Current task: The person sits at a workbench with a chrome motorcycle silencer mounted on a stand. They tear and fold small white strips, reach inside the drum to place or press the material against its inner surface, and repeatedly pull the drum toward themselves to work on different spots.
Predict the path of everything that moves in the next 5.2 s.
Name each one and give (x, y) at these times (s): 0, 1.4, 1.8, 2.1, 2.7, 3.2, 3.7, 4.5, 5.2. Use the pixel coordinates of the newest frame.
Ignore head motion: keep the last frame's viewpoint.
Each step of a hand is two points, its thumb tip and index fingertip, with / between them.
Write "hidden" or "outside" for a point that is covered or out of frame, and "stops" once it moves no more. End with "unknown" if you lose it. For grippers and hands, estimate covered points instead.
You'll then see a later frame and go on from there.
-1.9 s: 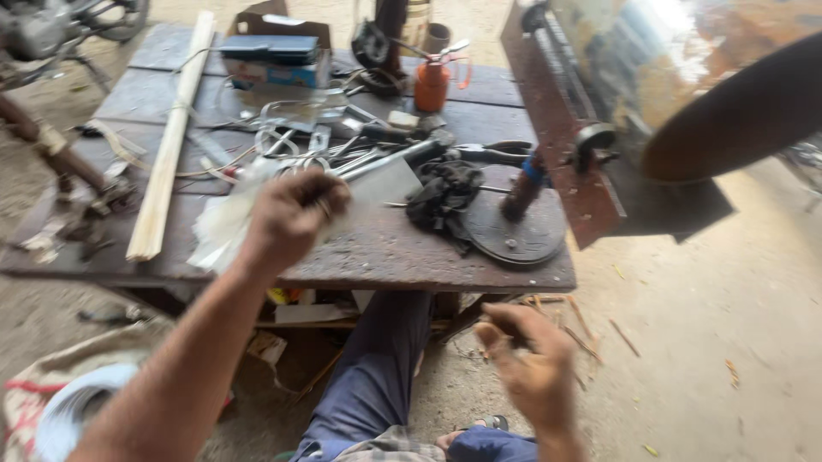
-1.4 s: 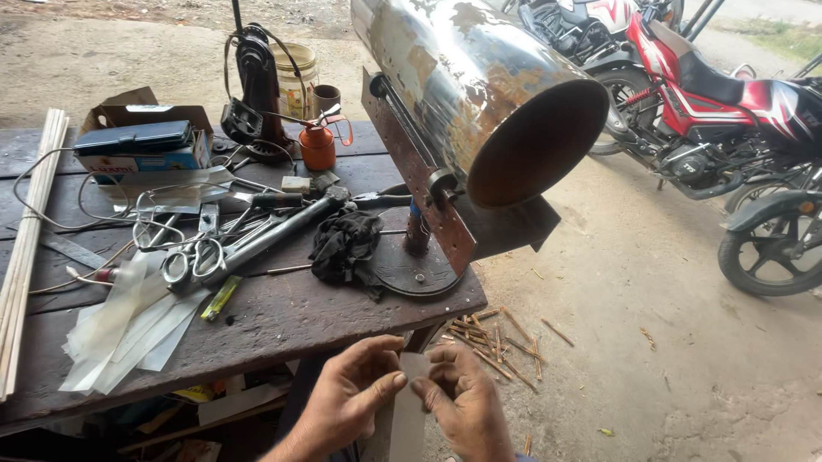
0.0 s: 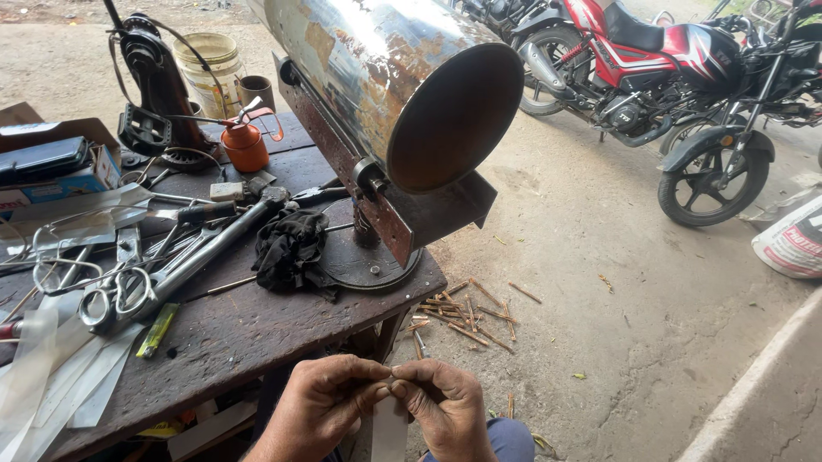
translucent white strip: (389, 434) (410, 394) (402, 460) (372, 443) (400, 395) (421, 358) (426, 373) (418, 457) (410, 454)
left hand: (385, 392)/(389, 379) (401, 367)/(400, 366) (416, 395)/(420, 398) (411, 413)/(410, 404) (407, 390)/(397, 388) (404, 391)/(413, 383) (387, 407)/(402, 382) (405, 405)/(410, 388) (409, 410)/(413, 389)
right hand: (398, 387)/(396, 377) (442, 361)/(436, 350) (439, 403)/(432, 385) (424, 399)/(421, 392) (418, 387)/(423, 384) (472, 355)/(450, 341) (436, 370)/(453, 328) (434, 402)/(425, 385) (431, 409)/(429, 391)

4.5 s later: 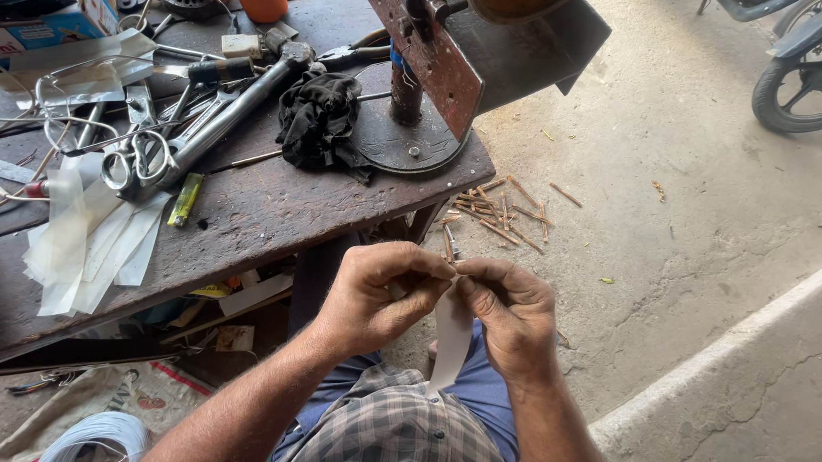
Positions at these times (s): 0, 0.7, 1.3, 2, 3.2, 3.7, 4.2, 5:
translucent white strip: (452, 336) (444, 334) (440, 336) (443, 288) (460, 285) (448, 249) (437, 216) (558, 169)
left hand: (442, 287)/(449, 271) (446, 293)/(452, 272) (450, 286)/(446, 278) (435, 282)/(436, 292) (447, 258)/(443, 248) (418, 235)/(419, 231) (409, 193)/(417, 192) unknown
right hand: (472, 287)/(464, 270) (469, 293)/(468, 276) (469, 286)/(465, 273) (462, 290)/(451, 272) (482, 258)/(480, 230) (434, 256)/(447, 204) (450, 235)/(449, 195) (565, 198)/(589, 152)

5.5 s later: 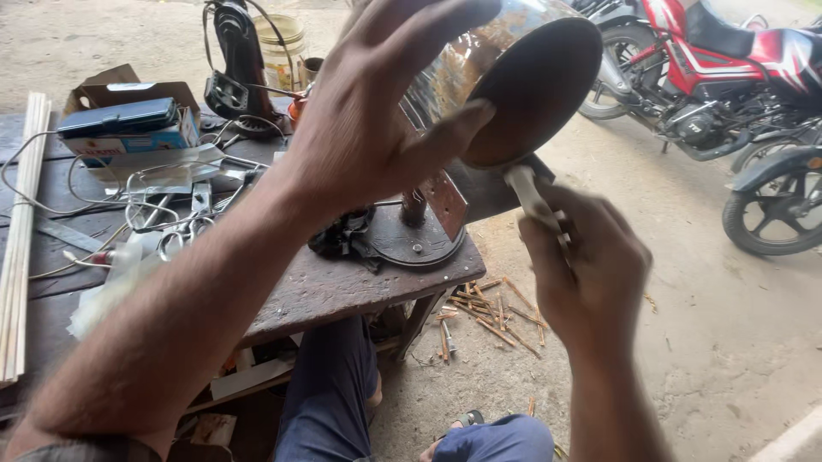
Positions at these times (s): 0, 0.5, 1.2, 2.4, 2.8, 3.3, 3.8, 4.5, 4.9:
rusty chrome drum: (495, 67) (465, 58) (469, 55) (473, 67) stops
left hand: (450, 134)/(449, 48) (564, 40)/(570, 35) (565, 38)/(558, 26) (554, 66)/(551, 39) (551, 68)/(549, 40) (554, 64)/(548, 19) (551, 68)/(554, 19) (534, 77)/(535, 35) (527, 69)/(522, 30)
right hand: (532, 218)/(544, 192) (484, 100)/(490, 85) (464, 85)/(468, 75) (472, 68)/(471, 65) (469, 75)/(468, 67) (465, 69)/(471, 54) (466, 110)/(471, 72) (465, 131)/(475, 115) (473, 141)/(495, 125)

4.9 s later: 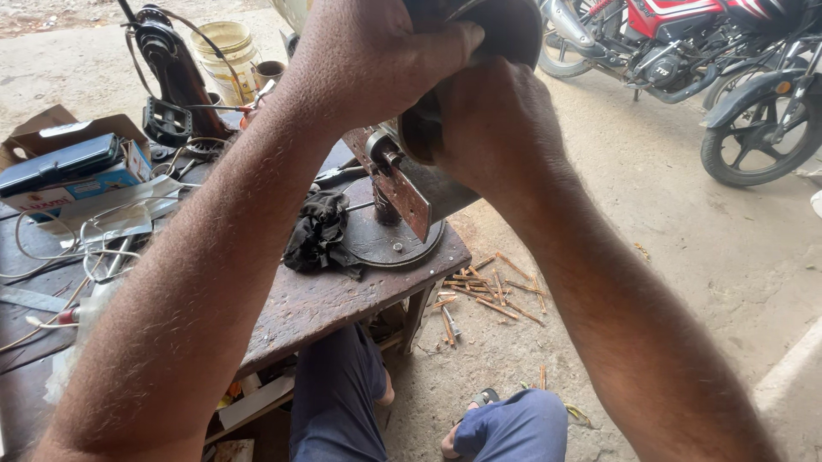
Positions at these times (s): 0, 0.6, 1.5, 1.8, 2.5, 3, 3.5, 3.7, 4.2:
rusty chrome drum: (414, 45) (417, 32) (413, 33) (412, 31) (417, 33) (415, 38) (415, 31) (412, 33) (418, 29)
left hand: (465, 44)/(452, 2) (438, 56)/(442, 11) (390, 53)/outside (393, 50)/outside (406, 50)/outside (418, 49)/outside (411, 47)/outside (406, 52)/outside (427, 41)/outside
right hand: (427, 128)/(446, 107) (409, 94)/(420, 90) (370, 100)/(397, 96) (371, 85)/(383, 75) (383, 101)/(403, 86) (397, 126)/(413, 109) (379, 94)/(401, 83) (387, 92)/(405, 76) (409, 81)/(416, 61)

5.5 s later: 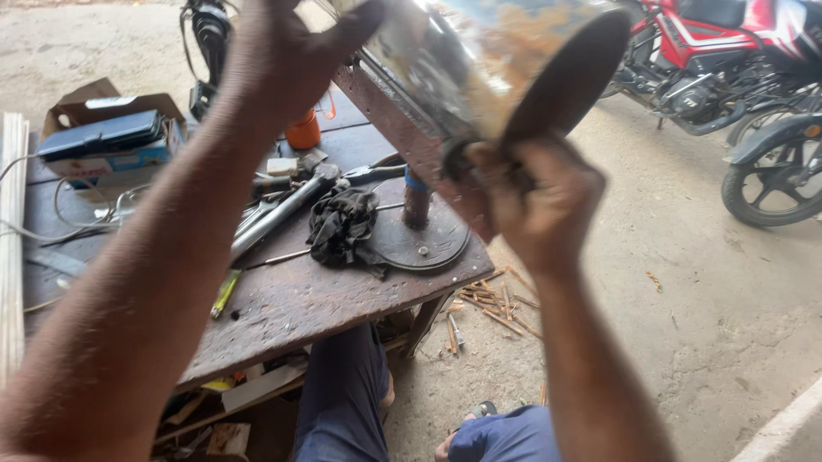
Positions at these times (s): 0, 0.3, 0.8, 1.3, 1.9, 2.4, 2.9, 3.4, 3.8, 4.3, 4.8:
rusty chrome drum: (495, 54) (439, 47) (424, 59) (425, 56) (432, 44) (464, 47) (487, 63) stops
translucent white strip: hidden hidden hidden hidden hidden hidden hidden hidden (109, 260) (348, 346) (423, 360)
rusty swivel roller stand: (424, 148) (423, 141) (436, 214) (418, 210) (427, 212) (405, 202) (421, 188) stops
left hand: (381, 14)/outside (281, 105)/(254, 54) (432, 229)/(428, 182) (413, 133)/(408, 133) (429, 129)/(423, 128) (205, 216)/(193, 214) (180, 329)/(160, 305) (146, 286)/(84, 248) (108, 245)/(101, 227) (346, 316)/(347, 287) (419, 321)/(423, 307)
right hand: (481, 145)/(492, 152) (582, 92)/(580, 90) (636, 33)/(595, 19) (494, 123)/(510, 79) (504, 114)/(533, 82) (567, 98)/(593, 77) (542, 179)/(549, 170) (522, 269)/(524, 263) (442, 309)/(443, 299) (403, 328)/(409, 288) (441, 316)/(435, 295)

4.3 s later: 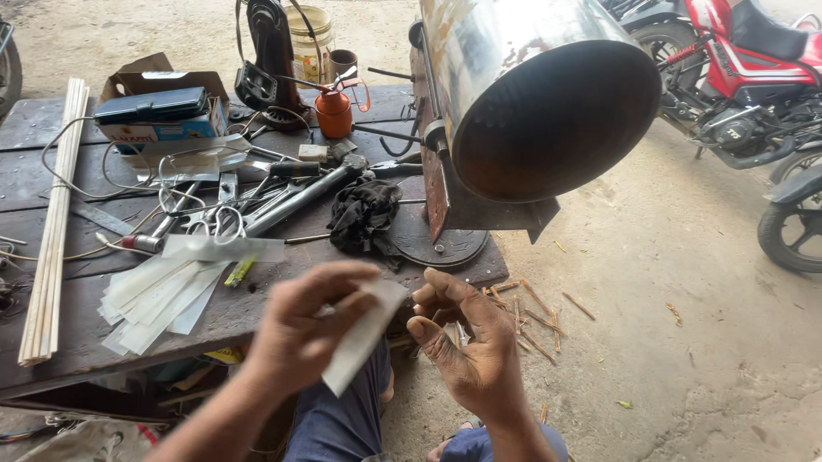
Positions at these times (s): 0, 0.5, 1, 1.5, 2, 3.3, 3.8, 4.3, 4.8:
translucent white strip: (362, 334) (432, 358) (428, 399) (436, 403) (433, 415) (381, 414) (412, 356) (443, 299) (452, 350)
left hand: (363, 305)/(369, 278) (433, 320)/(438, 307) (428, 333)/(433, 329) (434, 340)/(437, 321) (434, 350)/(436, 338) (430, 348)/(429, 346) (436, 348)/(428, 341) (465, 382)/(466, 357) (439, 306)/(439, 265)
right hand: (417, 323)/(427, 286) (455, 318)/(452, 297) (446, 337)/(441, 322) (451, 337)/(451, 325) (449, 348)/(447, 338) (436, 358)/(439, 341) (450, 339)/(446, 335) (490, 304)/(473, 292) (469, 344)/(482, 301)

